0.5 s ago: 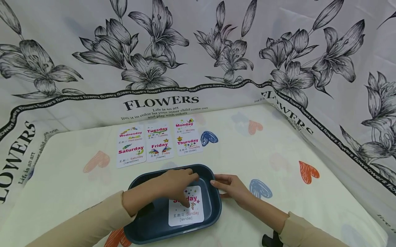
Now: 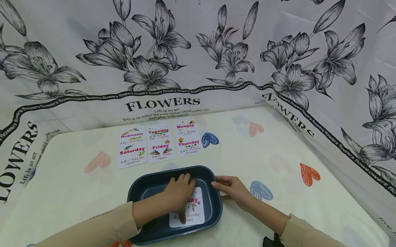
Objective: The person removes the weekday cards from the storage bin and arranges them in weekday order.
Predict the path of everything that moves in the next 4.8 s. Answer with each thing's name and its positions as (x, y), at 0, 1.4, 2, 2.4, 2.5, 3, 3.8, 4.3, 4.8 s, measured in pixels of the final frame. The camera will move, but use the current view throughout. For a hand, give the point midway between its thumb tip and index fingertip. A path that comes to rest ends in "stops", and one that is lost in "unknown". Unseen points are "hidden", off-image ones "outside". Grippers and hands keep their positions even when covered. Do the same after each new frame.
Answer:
white Sunday card: (187, 207) (189, 207) (192, 206) (192, 204) (192, 203) (191, 182) (133, 159) (119, 185) (119, 185)
left hand: (187, 204) (193, 208) (199, 210) (198, 212) (197, 210) (192, 186) (130, 163) (126, 164) (125, 176)

